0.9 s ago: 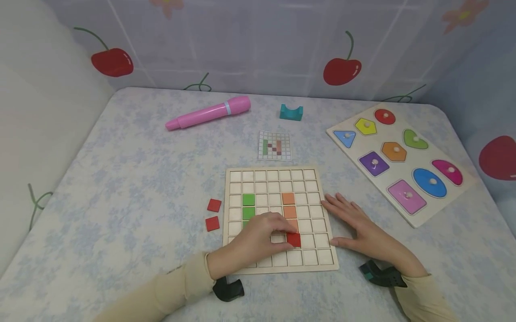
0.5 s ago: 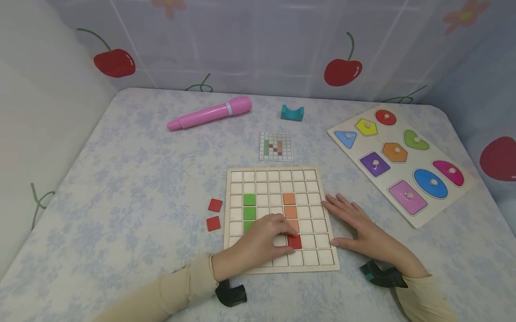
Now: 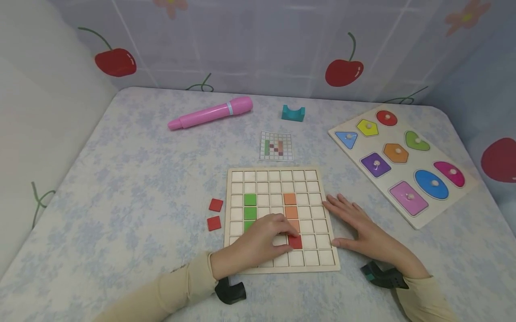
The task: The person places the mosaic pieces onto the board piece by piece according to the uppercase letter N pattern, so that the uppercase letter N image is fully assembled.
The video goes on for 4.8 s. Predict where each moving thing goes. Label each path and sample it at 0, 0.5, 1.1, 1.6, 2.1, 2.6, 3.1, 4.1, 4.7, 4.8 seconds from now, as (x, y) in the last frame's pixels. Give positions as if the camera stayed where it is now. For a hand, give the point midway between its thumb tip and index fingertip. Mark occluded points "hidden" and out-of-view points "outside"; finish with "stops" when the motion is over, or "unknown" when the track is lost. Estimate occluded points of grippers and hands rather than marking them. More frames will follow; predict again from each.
red square mosaic tile: (216, 205) (216, 205) (216, 205) (216, 204) (222, 197) (262, 208) (264, 212) stops
left hand: (298, 245) (283, 223) (216, 201) (217, 204) (224, 198) (263, 208) (267, 213) (219, 218) stops

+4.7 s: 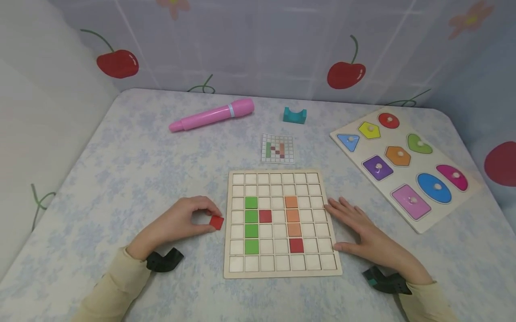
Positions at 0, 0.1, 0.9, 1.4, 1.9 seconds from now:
red square mosaic tile: (216, 222) (217, 221) (268, 214) (282, 229) (282, 231)
left hand: (220, 224) (221, 223) (273, 217) (287, 231) (282, 233)

